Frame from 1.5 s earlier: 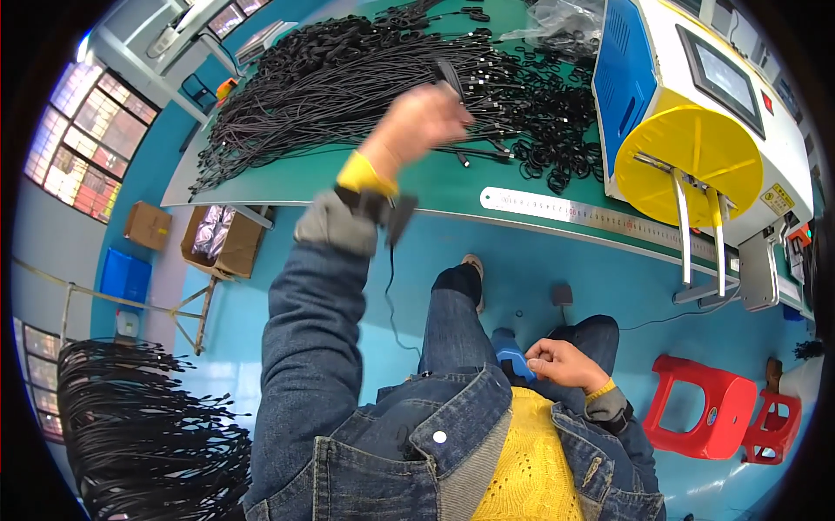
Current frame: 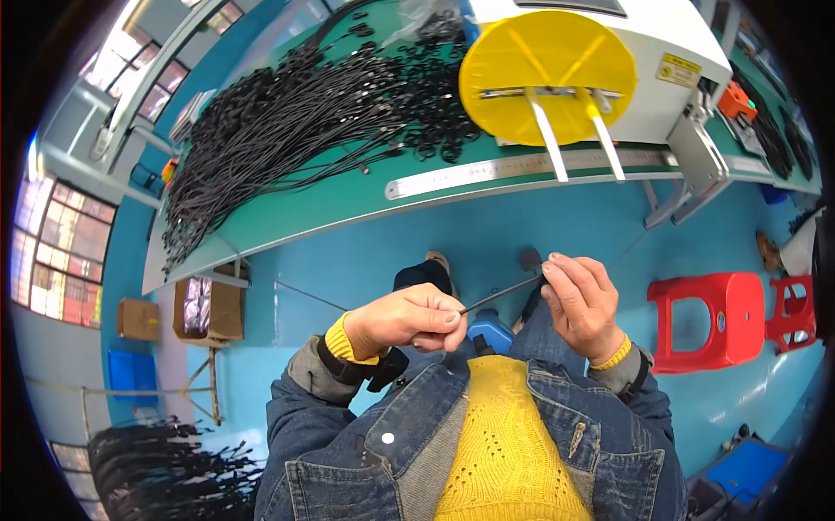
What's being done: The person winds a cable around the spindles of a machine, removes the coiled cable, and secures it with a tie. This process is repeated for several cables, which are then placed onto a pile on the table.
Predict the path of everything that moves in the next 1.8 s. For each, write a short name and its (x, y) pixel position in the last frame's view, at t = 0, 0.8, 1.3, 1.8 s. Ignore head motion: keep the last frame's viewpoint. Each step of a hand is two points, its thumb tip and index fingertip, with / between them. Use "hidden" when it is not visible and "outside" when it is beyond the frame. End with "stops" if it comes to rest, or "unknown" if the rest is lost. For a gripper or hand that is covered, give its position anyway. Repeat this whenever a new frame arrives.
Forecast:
black cable: (496, 296) (549, 93) (543, 95) (564, 122)
left hand: (459, 320)/(453, 355) (511, 117)/(512, 112) (505, 122)/(508, 113) (514, 149)/(516, 130)
right hand: (552, 283)/(556, 267) (593, 117)/(604, 123) (586, 245)/(594, 250) (566, 265)/(574, 271)

